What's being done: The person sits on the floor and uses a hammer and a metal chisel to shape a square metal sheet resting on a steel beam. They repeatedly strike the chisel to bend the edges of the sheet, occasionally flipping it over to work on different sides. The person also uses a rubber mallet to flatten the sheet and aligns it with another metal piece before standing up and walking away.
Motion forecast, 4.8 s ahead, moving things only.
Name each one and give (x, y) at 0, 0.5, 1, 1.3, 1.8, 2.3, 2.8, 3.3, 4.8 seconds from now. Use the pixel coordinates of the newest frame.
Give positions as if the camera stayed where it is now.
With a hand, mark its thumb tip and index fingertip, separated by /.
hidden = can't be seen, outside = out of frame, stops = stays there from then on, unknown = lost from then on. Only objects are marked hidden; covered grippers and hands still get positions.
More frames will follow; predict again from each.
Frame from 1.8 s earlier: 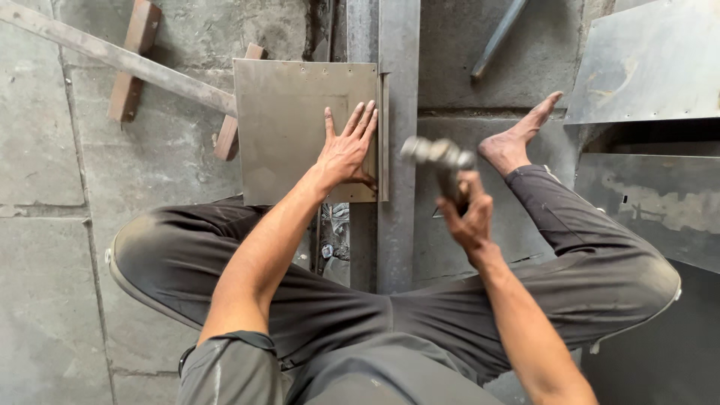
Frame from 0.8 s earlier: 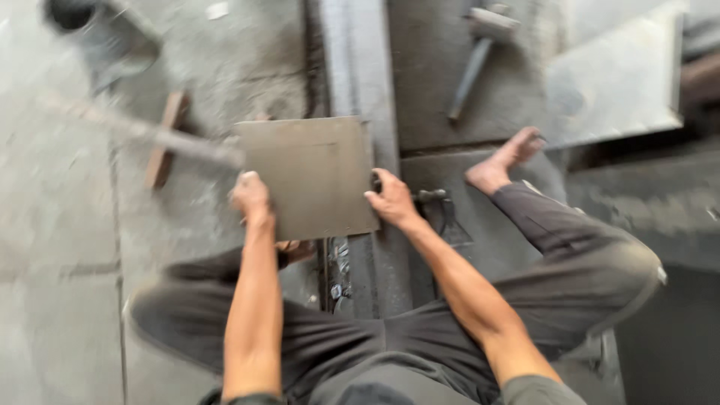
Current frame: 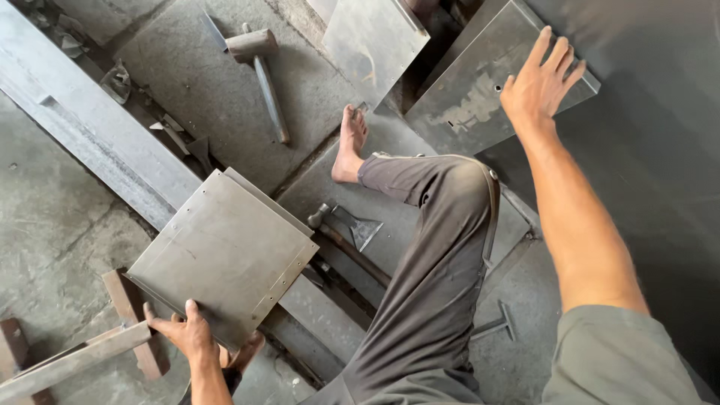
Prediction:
square metal sheet with bent edges: (222, 259) (215, 261) (197, 274) (203, 268) (200, 271) (196, 269) (197, 265) (201, 268) (205, 263)
long metal panel with holes: (495, 88) (505, 125) (436, 81) (359, 98) (341, 149) (340, 147) (335, 134) (299, 140) (299, 140)
left hand: (192, 301)/(144, 302) (290, 230)/(271, 201) (281, 245)/(258, 213) (277, 256)/(228, 211) (276, 258)/(227, 210) (285, 256)/(235, 206) (281, 254)/(227, 206) (280, 222)/(269, 197) (279, 217)/(274, 223)
right hand: (512, 69)/(543, 26) (458, 109)/(461, 91) (371, 127)/(398, 71) (369, 133)/(356, 122) (364, 167)/(347, 163) (362, 167)/(346, 162) (350, 155)/(337, 155) (288, 264)/(285, 254) (303, 244)/(305, 242)

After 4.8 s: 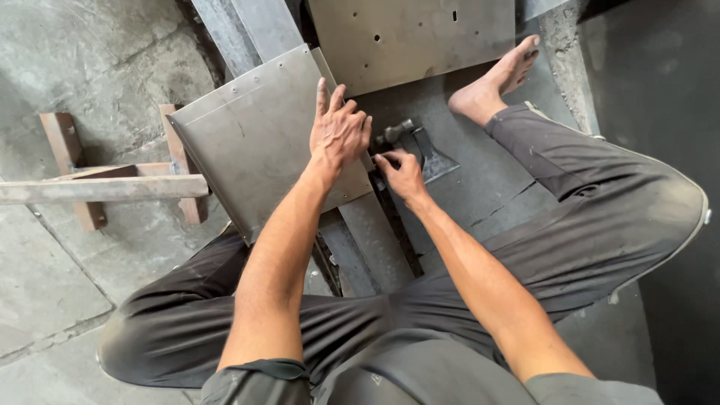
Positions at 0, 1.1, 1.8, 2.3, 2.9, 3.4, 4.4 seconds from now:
long metal panel with holes: (414, 28) (414, 28) (414, 28) (414, 28) outside outside outside
left hand: (369, 121)/(359, 125) (384, 155)/(362, 156) (390, 151)/(366, 153) (357, 105)/(344, 74) (357, 111)/(350, 82) stops
right hand: (378, 158)/(379, 156) (354, 177)/(366, 164) (356, 176)/(365, 169) (414, 94)/(413, 89) (417, 54)/(413, 59) (371, 56)/(371, 66) (414, 16)/(400, 19)

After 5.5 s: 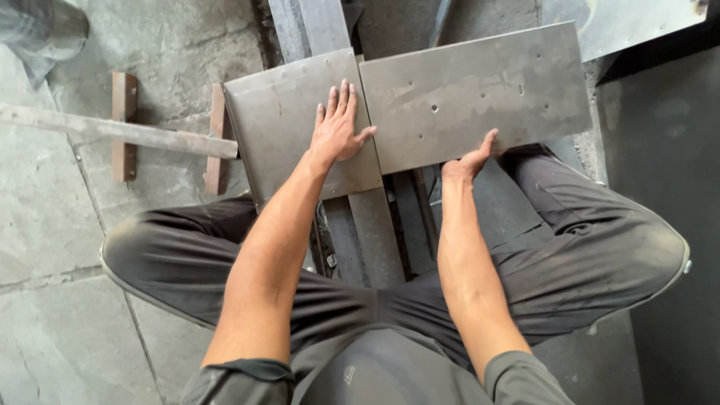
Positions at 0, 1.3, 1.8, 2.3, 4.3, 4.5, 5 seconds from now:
long metal panel with holes: (476, 97) (479, 92) (479, 92) (476, 93) hidden (627, 126) (626, 168)
left hand: (373, 134)/(350, 86) (376, 161)/(361, 85) (377, 164)/(362, 86) (377, 163)/(361, 85) (368, 165)/(354, 83) (367, 167)/(351, 90) (371, 161)/(358, 112)

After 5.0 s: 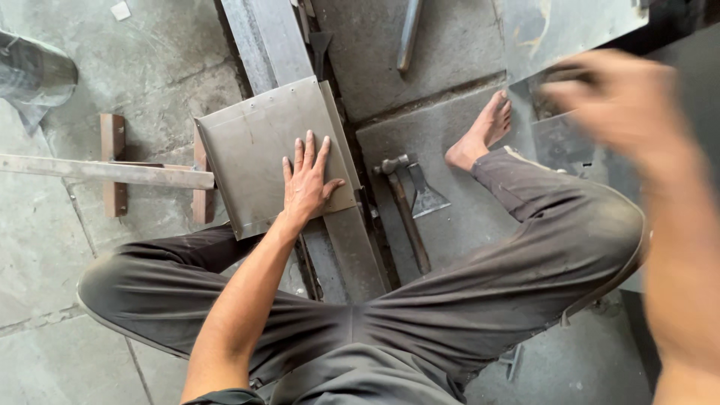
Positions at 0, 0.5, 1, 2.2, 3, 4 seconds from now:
square metal sheet with bent edges: (277, 158) (280, 160) (274, 151) (279, 155) (281, 160) (612, 115)
left hand: (344, 184)/(326, 138) (334, 145)/(328, 132) (384, 169)/(356, 171) (354, 109)/(334, 116) (237, 161)/(209, 152) (365, 191)/(352, 165)
right hand: (556, 99)/(555, 80) (344, 175)/(355, 173) (345, 188)/(356, 188) (342, 186)/(357, 180) (341, 184)/(353, 152) (616, 156)/(679, 126)

